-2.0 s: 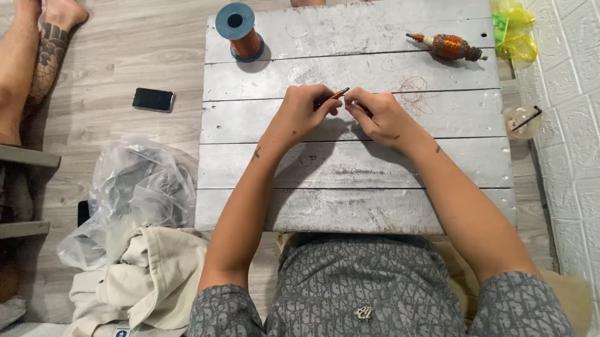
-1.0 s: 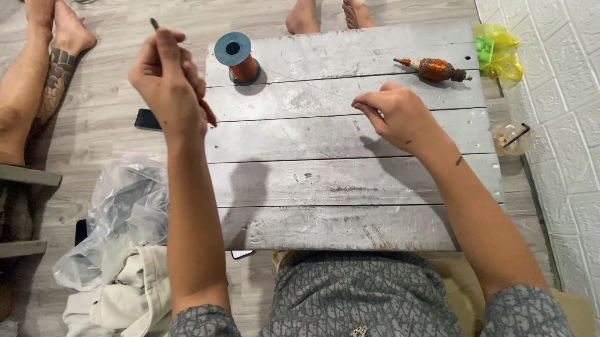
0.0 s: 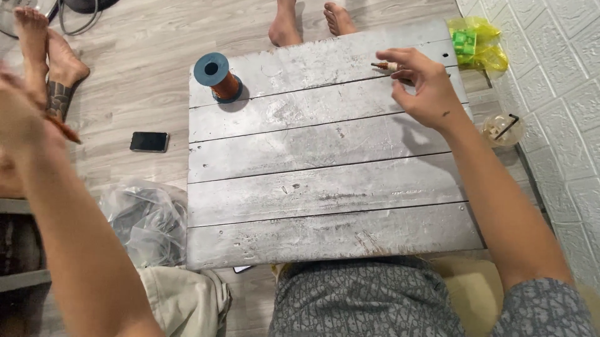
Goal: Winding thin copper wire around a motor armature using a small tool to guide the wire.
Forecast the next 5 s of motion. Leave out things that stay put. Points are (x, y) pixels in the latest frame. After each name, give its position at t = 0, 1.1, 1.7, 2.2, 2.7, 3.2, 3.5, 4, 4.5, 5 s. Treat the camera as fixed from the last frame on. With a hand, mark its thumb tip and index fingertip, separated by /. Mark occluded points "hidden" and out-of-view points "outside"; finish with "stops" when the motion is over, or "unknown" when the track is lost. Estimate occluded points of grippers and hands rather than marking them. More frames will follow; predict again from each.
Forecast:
slim copper-wrapped stick tool: (62, 128) (331, 144) (311, 107) (335, 139) (320, 111) (325, 132) (319, 122) (311, 111) (332, 147) (311, 113)
thin loose copper wire: hidden (336, 124) (385, 99) (338, 121) (411, 103) (432, 124) (434, 125) (433, 121) (415, 124) (405, 129)
left hand: outside/(28, 75) (331, 149)/(330, 142) (312, 110)/(314, 107) (329, 145)/(326, 142) (312, 116)/(319, 111) (323, 136)/(320, 132) (314, 126)/(310, 121) (307, 121)/(302, 117) (326, 151)/(323, 146) (307, 123)/(303, 119)
right hand: (395, 86)/(377, 57) (339, 124)/(339, 122) (337, 124)/(331, 121) (340, 120)/(340, 119) (336, 128)/(334, 129) (332, 132)/(333, 133) (333, 132)/(332, 129) (329, 137)/(328, 137) (333, 133)/(328, 133) (332, 144)/(334, 144)

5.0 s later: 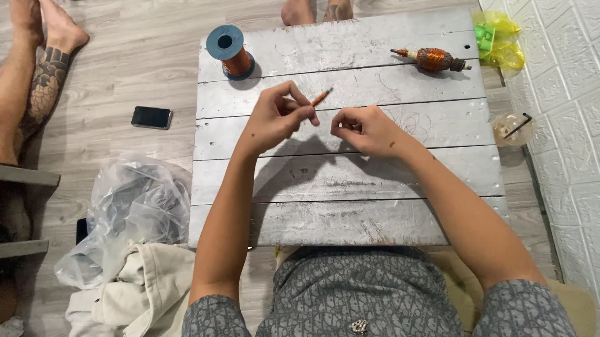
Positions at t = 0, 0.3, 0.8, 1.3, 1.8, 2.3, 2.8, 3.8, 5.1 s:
slim copper-wrapped stick tool: (318, 99) (341, 173) (308, 84) (338, 144) (318, 96) (339, 138) (322, 103) (322, 104) (321, 97)
thin loose copper wire: (412, 122) (411, 120) (402, 123) (340, 112) (332, 120) (335, 121) (333, 122) (331, 122) (334, 118)
left hand: (313, 109)/(309, 105) (333, 175)/(330, 173) (306, 95)/(301, 90) (334, 150)/(326, 141) (318, 107)/(310, 100) (333, 147)/(330, 141) (316, 114)/(313, 109) (317, 113)/(315, 98) (316, 107)/(321, 105)
right hand: (337, 133)/(339, 133) (345, 130)/(343, 132) (341, 125)/(336, 121) (343, 112)/(339, 110) (340, 120)/(332, 119) (339, 119)/(337, 118) (338, 124)/(338, 122) (338, 120)/(334, 126) (342, 116)/(334, 115)

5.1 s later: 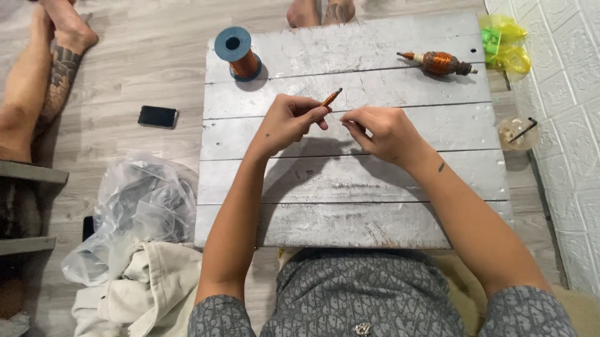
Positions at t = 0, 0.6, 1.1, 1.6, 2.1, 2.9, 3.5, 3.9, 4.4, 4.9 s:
slim copper-wrapped stick tool: (329, 100) (280, 79) (286, 73) (335, 97) (352, 140) (323, 105) (346, 142) (327, 109) (315, 91) (292, 84)
thin loose copper wire: (341, 121) (348, 111) (344, 113) (339, 114) (349, 123) (337, 122) (345, 126) (340, 123) (344, 110) (346, 100)
left hand: (324, 110)/(328, 108) (279, 75)/(291, 75) (285, 68)/(297, 71) (334, 105)/(330, 103) (347, 148)/(341, 143) (328, 116)/(316, 107) (339, 146)/(335, 145) (326, 118)/(327, 105) (316, 99)/(321, 102) (293, 84)/(303, 90)
right hand: (349, 119)/(341, 118) (354, 112)/(349, 110) (367, 100)/(365, 65) (340, 123)/(336, 95) (351, 122)/(352, 121) (341, 125)/(343, 122) (349, 126)/(352, 123) (344, 128)/(346, 127) (353, 109)/(342, 95) (362, 99)/(367, 60)

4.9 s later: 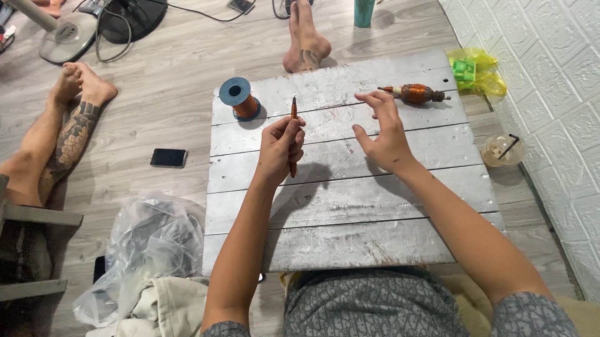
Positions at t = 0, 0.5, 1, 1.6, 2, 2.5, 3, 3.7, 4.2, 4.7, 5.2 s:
slim copper-wrapped stick tool: (293, 118) (310, 121) (309, 122) (272, 107) (248, 105) (213, 109) (215, 110) (300, 124) (321, 137) (308, 124) (317, 130)
thin loose copper wire: (341, 129) (343, 121) (340, 125) (340, 125) (342, 120) (381, 107) (425, 107) (326, 113) (339, 126) (347, 126) (340, 155)
left hand: (294, 118)/(303, 123) (311, 126)/(318, 129) (311, 128)/(318, 129) (274, 109)/(283, 109) (249, 104)/(258, 104) (213, 106)/(223, 105) (218, 107)/(227, 107) (300, 131)/(306, 134) (320, 143)/(326, 146) (309, 130)/(316, 130) (319, 136)/(325, 135)
right hand: (355, 126)/(356, 94) (341, 131)/(345, 104) (352, 127)/(348, 114) (367, 127)/(348, 108) (373, 128)/(347, 114) (410, 99)/(391, 98) (464, 88)/(459, 68) (334, 167)/(320, 131) (344, 139)/(340, 130) (369, 148)/(370, 122) (348, 165)/(355, 163)

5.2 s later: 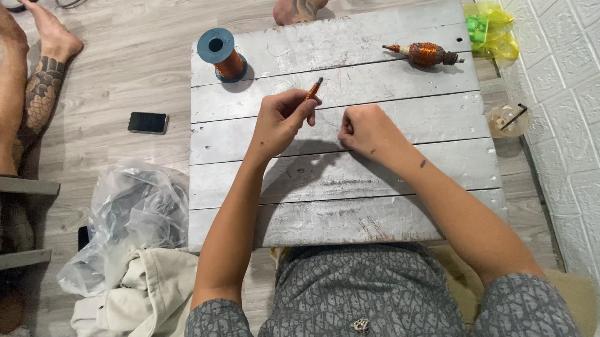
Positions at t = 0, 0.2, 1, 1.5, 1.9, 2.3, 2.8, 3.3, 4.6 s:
slim copper-wrapped stick tool: (311, 94) (333, 118) (335, 131) (330, 129) (329, 127) (294, 87) (241, 69) (242, 71) (321, 111)
thin loose copper wire: (336, 122) (321, 95) (355, 101) (314, 85) (318, 71) (373, 72) (374, 74) (373, 74) (354, 96)
left hand: (313, 101)/(321, 100) (333, 124)/(341, 123) (331, 135)/(333, 134) (324, 138)/(329, 132) (323, 134)/(326, 128) (297, 98)/(302, 100) (246, 70)/(253, 71) (248, 73)/(256, 75) (322, 118)/(321, 116)
right hand: (345, 133)/(352, 131) (324, 123)/(331, 129) (375, 97)/(368, 99) (316, 82)/(323, 71) (315, 57)/(311, 54) (368, 40)/(369, 37) (395, 47)/(391, 44) (408, 46)/(397, 41) (394, 65)/(382, 65)

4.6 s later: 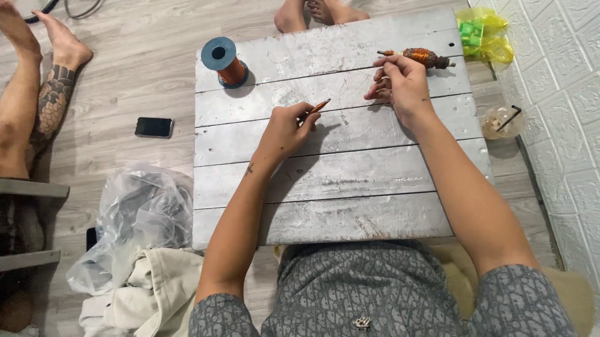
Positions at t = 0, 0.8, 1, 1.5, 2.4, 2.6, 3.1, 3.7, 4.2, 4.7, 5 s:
slim copper-wrapped stick tool: (316, 110) (321, 117) (313, 106) (293, 89) (291, 89) (313, 102) (335, 116) (318, 97) (327, 110) (328, 119) (325, 106)
thin loose copper wire: (349, 95) (339, 96) (340, 114) (342, 103) (337, 96) (343, 89) (346, 112) (356, 86) (338, 118) (334, 119) (334, 115)
left hand: (317, 117)/(316, 115) (322, 123)/(324, 119) (313, 111)/(315, 107) (296, 90)/(300, 90) (294, 90)/(300, 96) (314, 105)/(316, 107) (331, 120)/(329, 114) (317, 104)/(319, 105) (323, 114)/(325, 114) (325, 124)/(322, 119) (324, 112)/(326, 111)
right hand: (386, 63)/(375, 65) (382, 68)/(369, 62) (371, 78)/(358, 73) (358, 91)/(345, 91) (355, 108)/(339, 86) (351, 96)/(347, 71) (343, 111)/(339, 112) (336, 121)/(333, 118) (341, 120)/(340, 114) (340, 124)/(338, 119) (340, 118)/(338, 116)

